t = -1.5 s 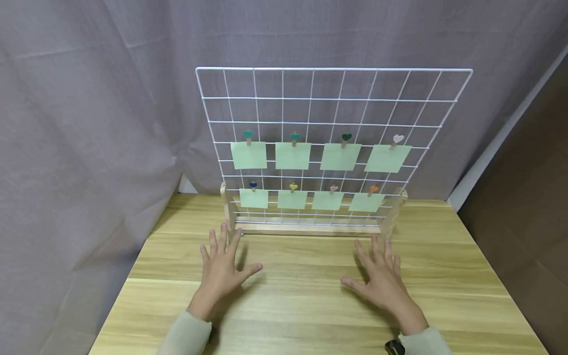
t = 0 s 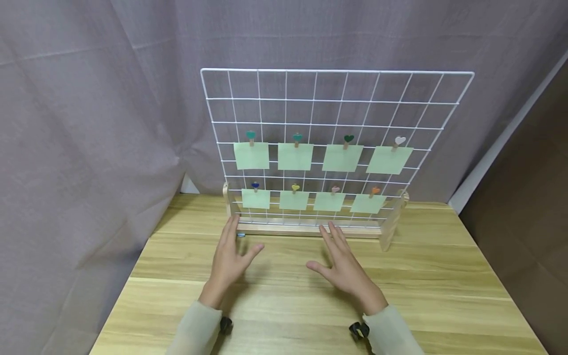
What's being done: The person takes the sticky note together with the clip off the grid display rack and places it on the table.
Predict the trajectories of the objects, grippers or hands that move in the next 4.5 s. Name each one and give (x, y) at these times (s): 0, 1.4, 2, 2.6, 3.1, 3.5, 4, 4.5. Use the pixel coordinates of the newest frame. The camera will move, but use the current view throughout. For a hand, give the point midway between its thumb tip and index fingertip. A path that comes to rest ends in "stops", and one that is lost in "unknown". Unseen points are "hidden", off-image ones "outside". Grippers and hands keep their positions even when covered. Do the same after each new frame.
left hand: (261, 227) (256, 219) (255, 215) (255, 212) (252, 208) (251, 208) (253, 204) (252, 202)
right hand: (322, 243) (291, 228) (282, 220) (273, 207) (270, 201) (268, 195) (266, 191) (264, 187)

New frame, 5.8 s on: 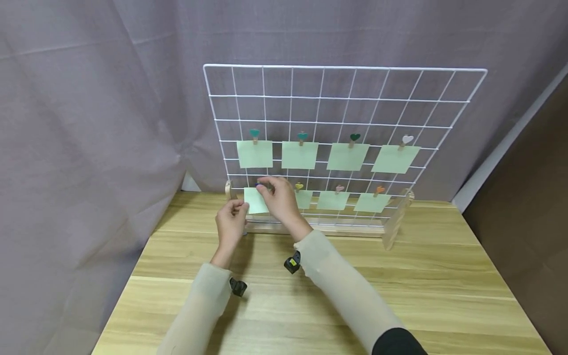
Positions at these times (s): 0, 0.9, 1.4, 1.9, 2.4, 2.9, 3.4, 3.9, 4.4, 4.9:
light green sticky note: (256, 200) (255, 203) (253, 207) (254, 212) (251, 216) (248, 218) (252, 219) (252, 224) (250, 228) (248, 231)
blue heart clip: (259, 185) (261, 186) (268, 189) (279, 195) (290, 203) (295, 206) (302, 210) (309, 213) (316, 217) (322, 221)
left hand: (256, 203) (255, 205) (252, 210) (251, 215) (249, 220) (247, 221) (249, 223) (250, 228) (248, 232) (246, 234)
right hand: (267, 183) (269, 182) (276, 185) (288, 192) (299, 199) (304, 203) (312, 206) (318, 210) (324, 215) (330, 218)

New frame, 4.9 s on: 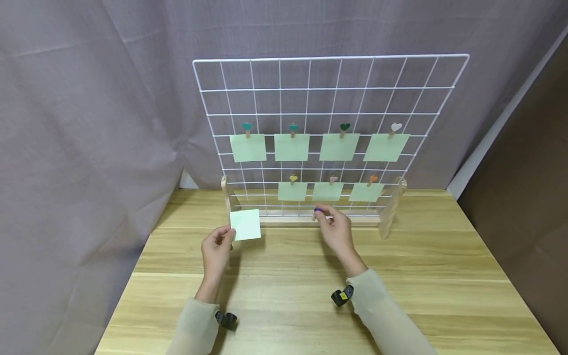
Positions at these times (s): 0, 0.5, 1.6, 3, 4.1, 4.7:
light green sticky note: (245, 225) (239, 226) (236, 235) (233, 256) stops
blue heart clip: (317, 212) (323, 219) (340, 229) (349, 250) stops
left hand: (244, 228) (241, 230) (240, 239) (233, 252) stops
right hand: (325, 209) (330, 215) (349, 226) (356, 244) stops

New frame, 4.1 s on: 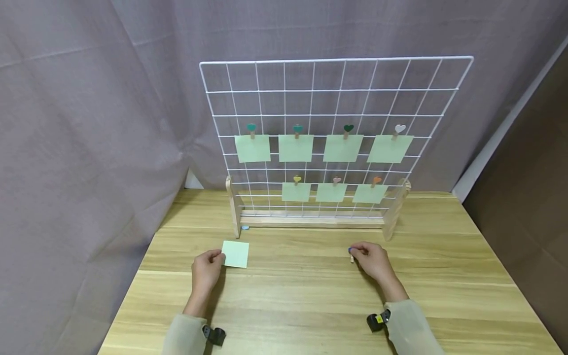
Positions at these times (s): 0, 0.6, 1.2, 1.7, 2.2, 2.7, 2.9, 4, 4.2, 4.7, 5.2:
left hand: (233, 253) (233, 253) (232, 252) (239, 249) (253, 242) (264, 233) (267, 231) (279, 220) (279, 215) (283, 206) (288, 196)
right hand: (359, 248) (361, 246) (361, 245) (355, 236) (338, 227) (329, 214) (327, 210) (318, 188) (317, 185) (311, 181) (307, 178)

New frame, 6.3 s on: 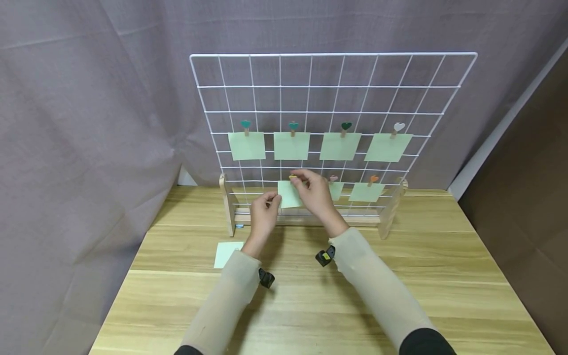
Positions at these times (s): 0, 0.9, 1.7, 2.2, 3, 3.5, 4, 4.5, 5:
light green sticky note: (290, 194) (290, 196) (286, 199) (286, 205) (284, 211) (278, 216) (276, 220) (275, 223) (275, 227)
yellow heart clip: (292, 178) (295, 178) (302, 181) (308, 185) (317, 192) (325, 200) (331, 206) (338, 210) (346, 218)
left hand: (290, 195) (288, 197) (284, 201) (284, 205) (281, 213) (277, 217) (275, 221) (273, 223) (274, 227)
right hand: (300, 175) (302, 175) (311, 177) (315, 180) (325, 187) (334, 194) (339, 201) (346, 206) (354, 213)

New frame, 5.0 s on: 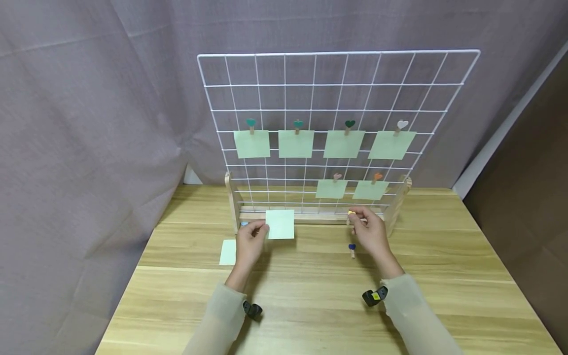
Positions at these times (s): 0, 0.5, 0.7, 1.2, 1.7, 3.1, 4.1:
light green sticky note: (280, 224) (277, 229) (275, 231) (272, 235) (271, 239) (267, 249) (266, 250)
yellow heart clip: (350, 216) (356, 223) (356, 226) (359, 232) (361, 238) (361, 247) (360, 249)
left hand: (278, 224) (275, 229) (273, 231) (270, 235) (269, 238) (264, 244) (269, 248)
right hand: (358, 211) (363, 219) (364, 221) (368, 227) (370, 233) (369, 243) (368, 244)

